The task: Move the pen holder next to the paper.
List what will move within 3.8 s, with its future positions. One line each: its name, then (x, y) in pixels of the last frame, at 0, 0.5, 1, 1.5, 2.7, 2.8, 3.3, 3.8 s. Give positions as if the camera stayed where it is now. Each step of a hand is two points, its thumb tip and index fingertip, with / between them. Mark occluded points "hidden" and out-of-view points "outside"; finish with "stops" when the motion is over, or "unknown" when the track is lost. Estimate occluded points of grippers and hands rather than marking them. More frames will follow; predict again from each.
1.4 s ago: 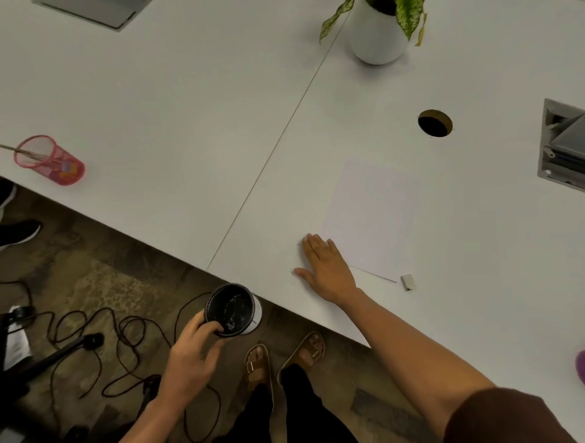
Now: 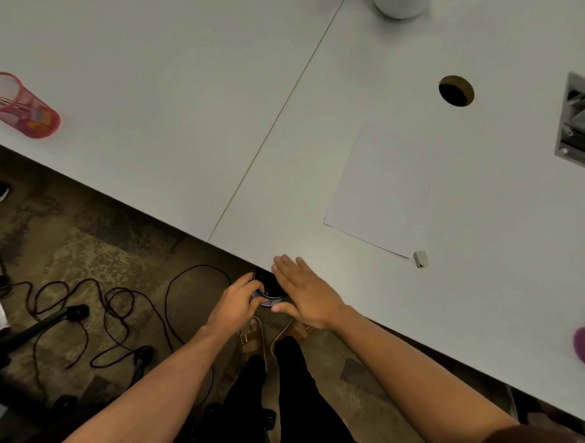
black and white pen holder: (268, 289) (267, 288) (266, 290) (263, 313) (293, 185) (289, 179) (287, 167) (293, 165)
left hand: (261, 297)/(263, 290) (263, 295)/(263, 289) (257, 301)/(261, 296) (248, 331)/(251, 326) (284, 207)/(284, 197) (281, 200)/(280, 191) (278, 186)/(276, 179) (290, 191)/(273, 160)
right hand: (272, 304)/(275, 263) (275, 286)/(285, 249) (271, 309)/(280, 273) (324, 273)/(345, 246) (344, 307)/(349, 287) (344, 311)/(350, 284) (329, 307)/(347, 277) (334, 299)/(349, 277)

